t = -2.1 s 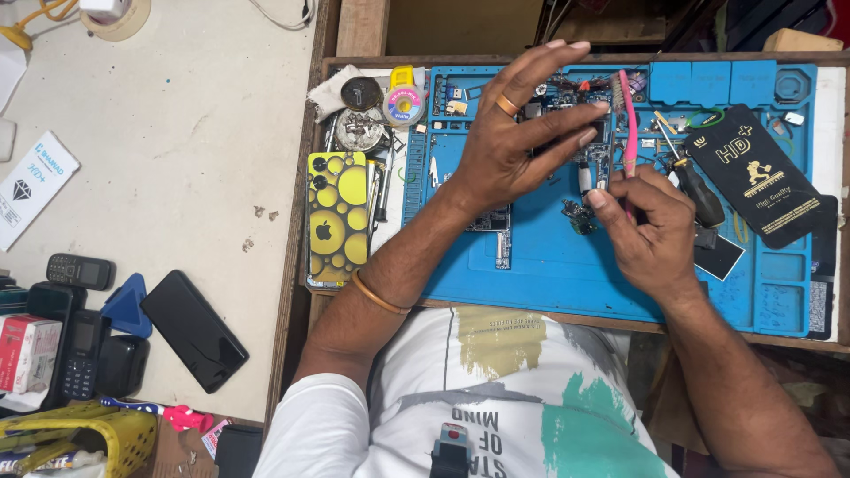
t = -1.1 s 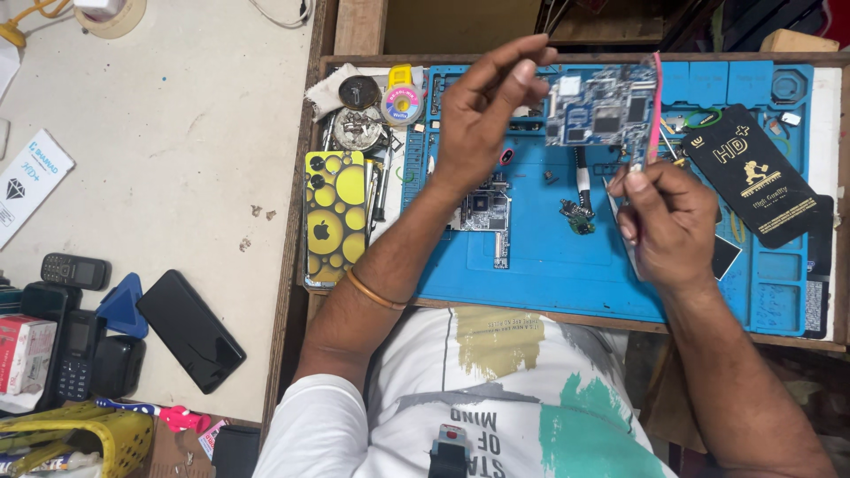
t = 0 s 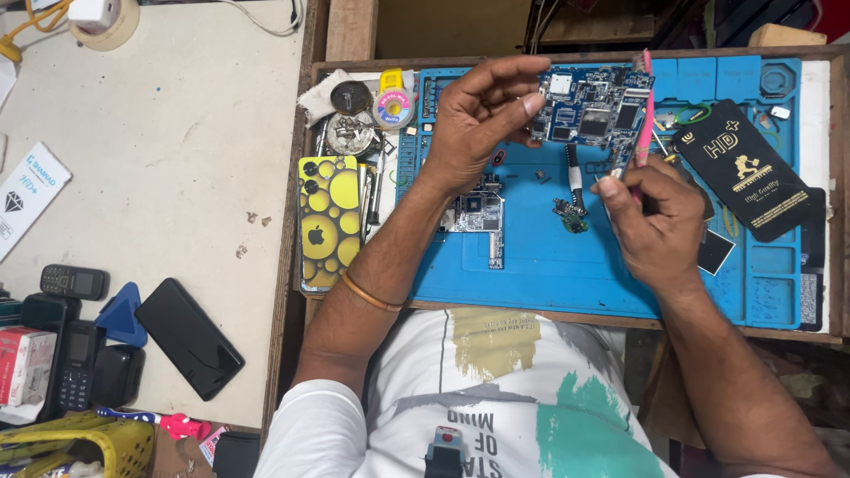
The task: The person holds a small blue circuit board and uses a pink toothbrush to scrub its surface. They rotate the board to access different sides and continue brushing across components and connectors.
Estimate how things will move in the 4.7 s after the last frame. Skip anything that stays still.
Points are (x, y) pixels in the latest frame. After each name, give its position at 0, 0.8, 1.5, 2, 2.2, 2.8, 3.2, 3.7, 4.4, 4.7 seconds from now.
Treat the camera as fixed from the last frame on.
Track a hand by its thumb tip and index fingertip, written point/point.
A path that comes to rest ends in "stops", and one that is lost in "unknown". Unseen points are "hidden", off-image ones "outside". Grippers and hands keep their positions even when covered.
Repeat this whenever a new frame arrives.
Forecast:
small blue circuit board: (594, 109) (597, 107) (527, 88) (532, 97) (541, 106) (529, 87) (537, 101) (531, 91) (521, 85) (535, 101)
pink toothbrush: (645, 133) (629, 158) (619, 143) (594, 150) (593, 148) (596, 150) (603, 149) (587, 150) (569, 157) (579, 155)
left hand: (533, 104)/(540, 65) (561, 122)/(569, 92) (508, 74)/(516, 57) (520, 82)/(530, 72) (531, 93)/(539, 79) (511, 77)/(521, 62) (524, 87)/(534, 78) (514, 80)/(525, 66) (504, 73)/(511, 61) (523, 87)/(531, 75)
right hand: (605, 182)/(602, 192) (599, 190)/(591, 194) (613, 178)/(630, 135) (593, 185)/(600, 146) (592, 183)/(599, 141) (605, 186)/(603, 145) (602, 181)/(610, 144) (590, 185)/(593, 148) (577, 198)/(577, 158) (587, 188)/(584, 151)

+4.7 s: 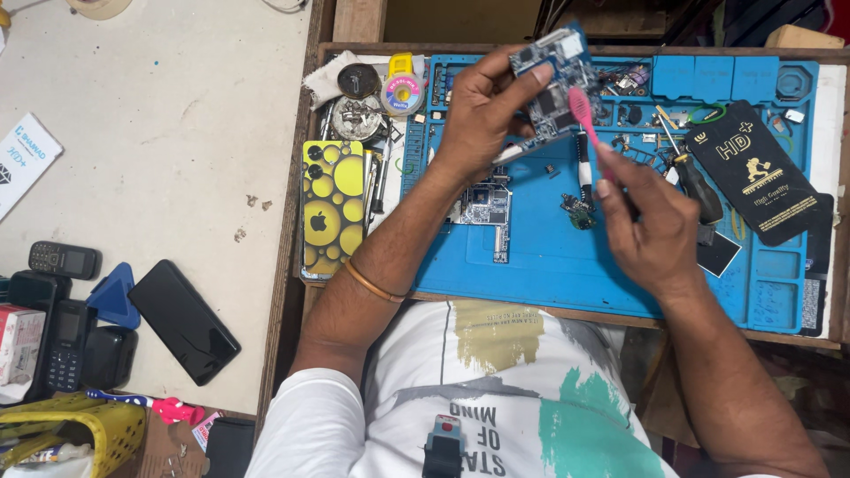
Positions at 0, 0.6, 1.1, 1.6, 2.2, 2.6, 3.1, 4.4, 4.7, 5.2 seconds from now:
small blue circuit board: (554, 88) (576, 102) (590, 99) (593, 96) (622, 124) (623, 131) (634, 133) (619, 149) (624, 140) (632, 131)
pink toothbrush: (596, 146) (620, 135) (620, 140) (622, 141) (637, 106) (646, 85) (688, 97) (679, 116) (680, 105) (685, 98)
left hand: (543, 72)/(551, 60) (554, 79)/(573, 74) (578, 111)/(584, 82) (571, 110)/(580, 80) (587, 110)/(603, 87) (568, 93)/(598, 92) (575, 113)/(592, 110) (569, 121)/(569, 115) (570, 112)/(574, 104) (577, 114)/(585, 85)
right hand: (602, 181)/(602, 143) (622, 174)/(630, 134) (621, 179)/(630, 139) (627, 176)/(629, 140) (611, 180)/(606, 186) (635, 175)/(632, 191) (660, 172)/(654, 180) (653, 178)/(654, 191) (657, 173)/(654, 182) (665, 168)/(654, 169)

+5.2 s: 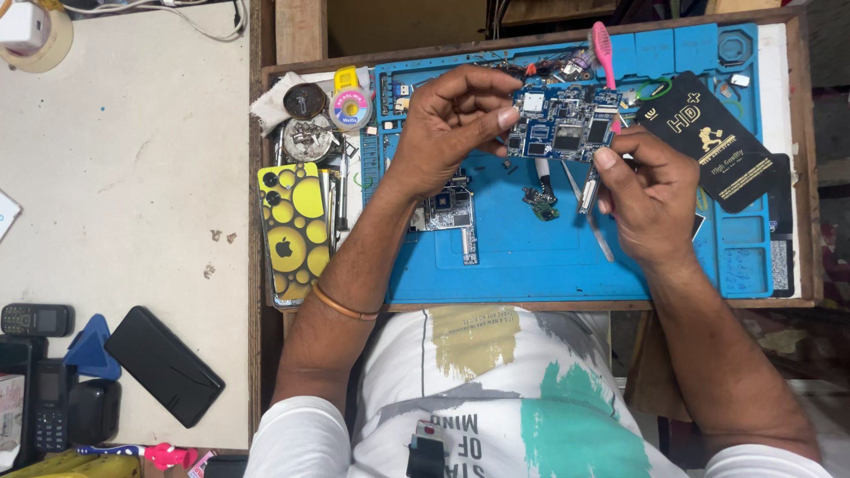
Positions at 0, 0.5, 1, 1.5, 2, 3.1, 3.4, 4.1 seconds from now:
small blue circuit board: (566, 123) (562, 152) (576, 139) (507, 102) (479, 80) (492, 86) (538, 136) (545, 144)
pink toothbrush: (611, 85) (611, 98) (631, 90) (617, 90) (564, 122) (594, 105) (599, 98) (603, 104)
left hand: (509, 115)/(513, 86) (518, 133)/(530, 106) (544, 175)/(552, 126) (512, 115)/(514, 100) (481, 98)/(466, 39) (490, 107)/(487, 62) (532, 160)/(529, 124) (539, 165)/(539, 117)
right hand: (604, 156)/(595, 158) (605, 145)/(595, 152) (624, 137)/(613, 137) (609, 150)/(625, 100) (569, 170)/(580, 131) (593, 158)/(599, 124) (599, 157)/(588, 136) (598, 170)/(588, 158)

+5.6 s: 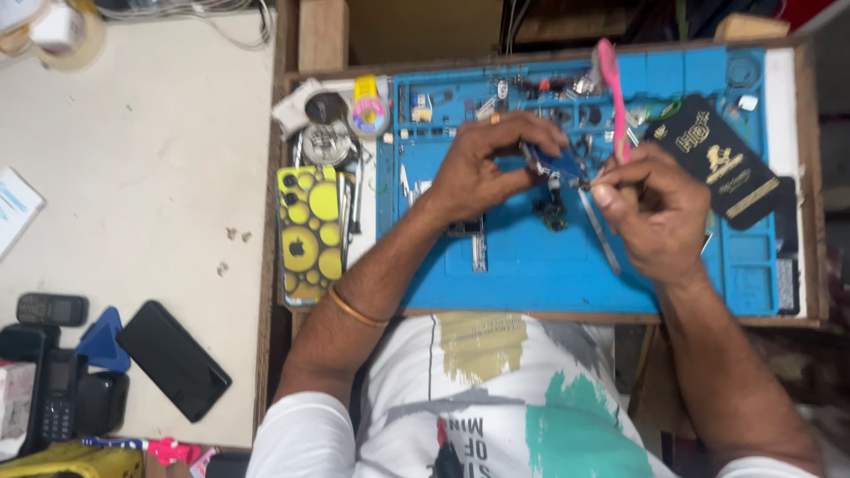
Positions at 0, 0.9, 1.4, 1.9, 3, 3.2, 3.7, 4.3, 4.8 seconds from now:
small blue circuit board: (558, 165) (557, 153) (563, 148) (571, 147) (580, 153) (582, 163) (576, 169) (578, 147) (586, 147)
pink toothbrush: (619, 119) (617, 114) (594, 104) (614, 95) (626, 101) (627, 104) (621, 106) (598, 96) (604, 95)
left hand: (552, 173)/(554, 154) (555, 178)/(555, 157) (553, 168)/(554, 121) (528, 123)/(556, 97) (538, 140)/(562, 110) (544, 151)/(565, 122) (546, 152)/(569, 125) (533, 135)/(549, 102) (550, 193)/(553, 107)
right hand: (600, 190)/(600, 184) (600, 179)/(600, 171) (596, 181)/(588, 178) (619, 161)/(605, 164) (646, 146)/(615, 148) (640, 147)/(615, 158) (622, 159)/(606, 157) (607, 166)/(588, 166) (618, 159)/(602, 165)

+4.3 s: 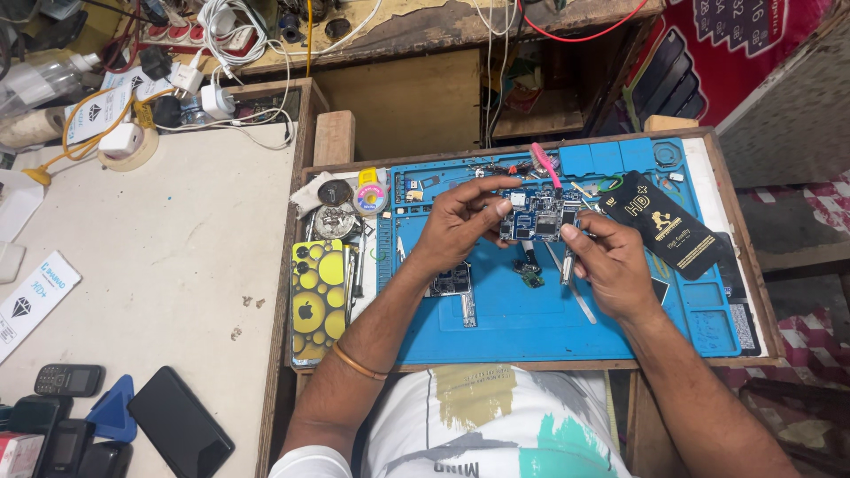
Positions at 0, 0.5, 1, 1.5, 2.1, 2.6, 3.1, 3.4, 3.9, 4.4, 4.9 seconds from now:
left hand: (504, 207)/(515, 182) (522, 252)/(517, 185) (527, 254)/(514, 187) (525, 257)/(513, 196) (525, 252)/(520, 202) (527, 261)/(521, 205) (529, 255)/(516, 195) (529, 256)/(516, 198) (529, 258)/(516, 201) (532, 261)/(525, 198) (531, 263)/(523, 202)
right hand: (568, 230)/(554, 231) (577, 224)/(566, 230) (572, 236)/(568, 240) (573, 240)/(567, 239) (563, 247)/(565, 245) (568, 246)/(568, 248) stops

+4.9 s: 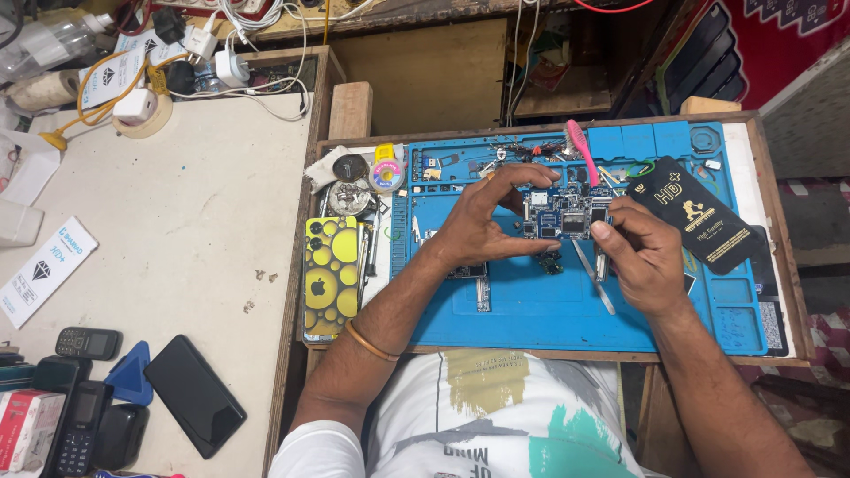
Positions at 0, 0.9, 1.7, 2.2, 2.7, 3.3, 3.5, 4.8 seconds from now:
small blue circuit board: (567, 214) (566, 215) (570, 209) (569, 209) (566, 211) (561, 196) stops
pink toothbrush: (590, 165) (589, 166) (591, 159) (589, 160) (586, 162) (575, 153) stops
left hand: (553, 249)/(550, 185) (553, 248)/(549, 185) (553, 244)/(543, 176) (554, 247)/(543, 179) (553, 251)/(549, 181) (548, 236)/(540, 168) (548, 240)/(537, 173) (549, 238)/(532, 167)

